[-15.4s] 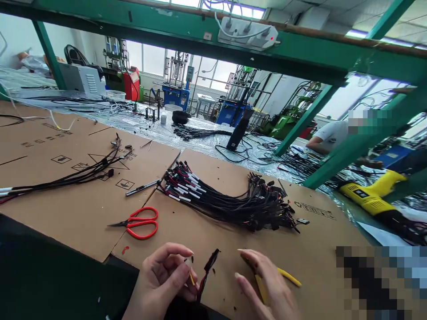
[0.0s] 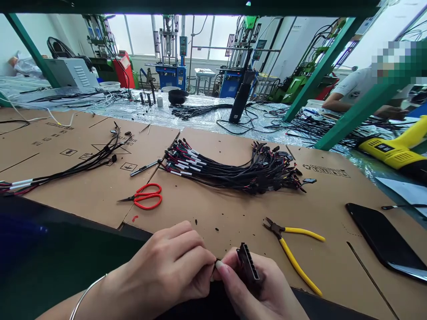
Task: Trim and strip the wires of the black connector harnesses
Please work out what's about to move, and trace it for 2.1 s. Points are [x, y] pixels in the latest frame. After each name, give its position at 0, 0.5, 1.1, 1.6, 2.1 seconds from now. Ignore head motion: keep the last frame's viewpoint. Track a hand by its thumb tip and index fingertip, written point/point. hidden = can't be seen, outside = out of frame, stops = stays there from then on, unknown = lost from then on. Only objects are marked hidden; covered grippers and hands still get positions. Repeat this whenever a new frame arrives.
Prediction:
black connector wire harness: [245, 270] [247, 248] [239, 239] [235, 230] [234, 226]
left hand: [208, 254]/[209, 268] [210, 247]/[225, 244] [224, 245]/[215, 245] [223, 229]/[224, 234] [213, 212]/[216, 223]
right hand: [215, 262]/[220, 287] [225, 248]/[214, 269] [226, 241]/[219, 263] [225, 234]/[218, 254] [231, 233]/[228, 237]

